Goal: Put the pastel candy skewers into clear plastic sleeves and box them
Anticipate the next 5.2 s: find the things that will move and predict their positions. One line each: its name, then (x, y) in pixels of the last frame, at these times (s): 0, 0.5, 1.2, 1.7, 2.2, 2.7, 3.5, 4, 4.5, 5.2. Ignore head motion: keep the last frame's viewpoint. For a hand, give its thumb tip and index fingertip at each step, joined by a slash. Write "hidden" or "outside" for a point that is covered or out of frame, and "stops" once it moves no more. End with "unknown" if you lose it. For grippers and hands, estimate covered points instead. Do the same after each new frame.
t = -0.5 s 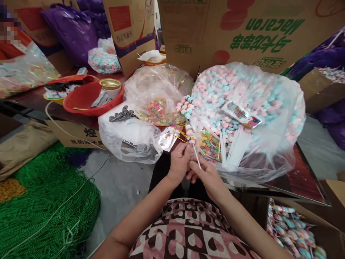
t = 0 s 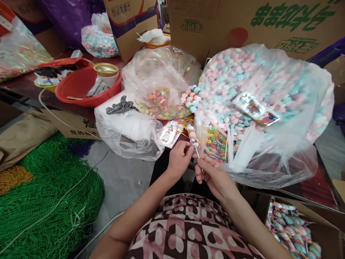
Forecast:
pastel candy skewer in clear sleeve: (192, 135) (203, 132) (195, 129) (193, 127) (198, 129) (192, 130) (217, 143) (156, 119) (167, 127) (190, 127)
gold twist tie: hidden hidden hidden hidden hidden hidden hidden (182, 132) (185, 131) (187, 142)
left hand: (192, 146)/(192, 148) (202, 149)/(202, 150) (206, 151)/(203, 156) (210, 137)/(215, 143) (203, 139)/(208, 136) (205, 142)/(207, 139) (213, 156)/(210, 156) (164, 129)/(167, 138) (171, 134)/(174, 141) (185, 138)/(188, 148)
right hand: (198, 159)/(193, 157) (206, 152)/(199, 151) (207, 150)/(203, 141) (204, 155)/(198, 151) (203, 154)/(200, 161) (199, 157)/(196, 167) (208, 146)/(212, 138) (183, 134)/(184, 134) (184, 131)/(183, 132) (188, 141)/(189, 145)

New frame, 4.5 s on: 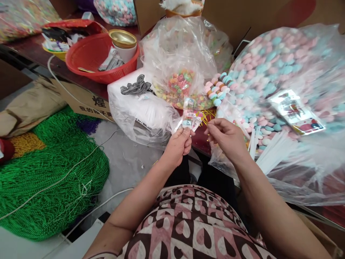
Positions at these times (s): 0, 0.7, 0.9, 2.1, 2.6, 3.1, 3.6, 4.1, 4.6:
pastel candy skewer in clear sleeve: (188, 117) (217, 121) (222, 130) (222, 122) (206, 139) (215, 158) outside hidden hidden
gold twist tie: (206, 125) (210, 138) (212, 147) (214, 140) (223, 137) (234, 138) hidden hidden hidden
left hand: (192, 126)/(193, 135) (210, 133)/(210, 145) (212, 144)/(209, 155) (221, 129)/(226, 125) (203, 116)/(220, 134) (232, 158)/(237, 151) (237, 145)/(240, 134) (189, 118)/(187, 113) (183, 114)/(182, 117)
right hand: (206, 124)/(203, 126) (213, 137)/(211, 142) (213, 144)/(211, 143) (216, 141)/(216, 147) (228, 137)/(222, 142) (240, 146)/(233, 152) (342, 226)/(326, 231) unknown

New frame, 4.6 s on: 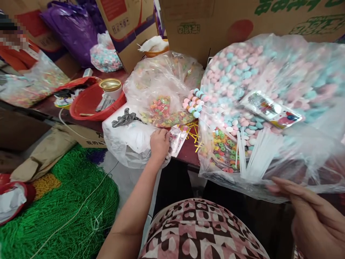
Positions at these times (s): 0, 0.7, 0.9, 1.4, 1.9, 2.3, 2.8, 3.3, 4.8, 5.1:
clear printed plastic sleeve: hidden (221, 165) (216, 165) (214, 164) (213, 160) (195, 146) (175, 137) (178, 138) (196, 156) (198, 158)
pastel candy skewer: hidden hidden hidden hidden hidden hidden (200, 110) (250, 110) (217, 158) (214, 159)
left hand: (169, 133)/(170, 135) (210, 165)/(206, 167) (205, 159)/(200, 168) (203, 156)/(200, 164) (203, 157)/(203, 162) (181, 144)/(184, 153) (166, 143)/(171, 151) (171, 143)/(175, 151) (182, 150)/(187, 150) (182, 147)/(188, 146)

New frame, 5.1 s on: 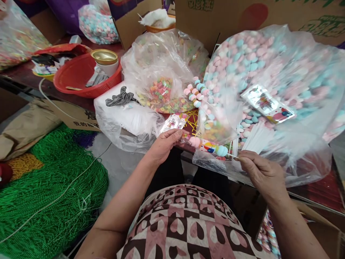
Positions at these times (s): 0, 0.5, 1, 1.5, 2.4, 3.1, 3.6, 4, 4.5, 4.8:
clear printed plastic sleeve: (196, 142) (193, 130) (191, 129) (194, 129) (195, 128) (228, 146) (167, 121) (165, 123) stops
pastel candy skewer: (209, 147) (199, 137) (194, 132) (194, 129) (195, 129) (226, 147) (167, 122) (165, 123) stops
left hand: (182, 130)/(187, 131) (192, 122)/(192, 113) (200, 129)/(201, 125) (206, 146)/(206, 154) (207, 141)/(213, 142) (222, 162)/(213, 169) (173, 132)/(175, 141) (170, 132)/(174, 140) stops
right hand: (238, 158)/(234, 160) (220, 156)/(216, 153) (208, 158)/(202, 157) (213, 156)/(212, 139) (204, 161)/(199, 156) (216, 152)/(220, 142) (195, 123)/(196, 123) (199, 123)/(199, 122) (196, 128)/(198, 126) (199, 124)/(199, 125)

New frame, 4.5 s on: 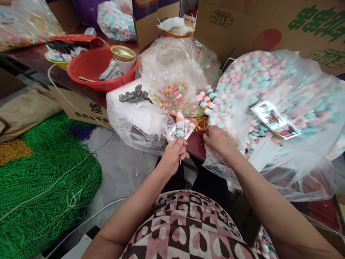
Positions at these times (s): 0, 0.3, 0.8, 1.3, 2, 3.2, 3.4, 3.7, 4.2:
clear printed plastic sleeve: (180, 125) (179, 125) (179, 125) (176, 124) (177, 125) (206, 132) (218, 141) (213, 135) (213, 133)
pastel candy skewer: (180, 126) (179, 126) (179, 125) (176, 125) (177, 126) (205, 133) (217, 143) (212, 137) (211, 135)
gold twist tie: hidden hidden (205, 138) (203, 130) (183, 140) (201, 149) (207, 161) (207, 154) (204, 148)
left hand: (186, 135)/(186, 143) (185, 134)/(185, 143) (185, 133)/(185, 142) (181, 130)/(181, 139) (181, 130)/(182, 139) (202, 144)/(202, 157) (208, 154)/(202, 171) (208, 149)/(207, 165) (203, 146)/(201, 151)
right hand: (205, 134)/(206, 132) (208, 130)/(207, 131) (207, 140)/(201, 138) (204, 135)/(202, 135) (186, 142)/(184, 146) (203, 147)/(203, 151) (209, 157)/(200, 151) (208, 151)/(207, 155) (206, 148)/(205, 151)

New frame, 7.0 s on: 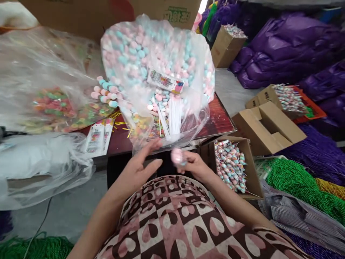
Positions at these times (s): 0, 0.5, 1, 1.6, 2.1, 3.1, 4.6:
clear printed plastic sleeve: hidden hidden hidden (111, 140) (109, 145) (66, 145) (98, 140)
pastel candy skewer: hidden hidden hidden hidden hidden (89, 103) (116, 110)
left hand: (158, 158)/(158, 141) (89, 142)/(91, 137) (91, 138)/(92, 141) (108, 151)/(108, 142) (97, 150)/(101, 162) (50, 150)/(71, 158) (87, 146)/(94, 143)

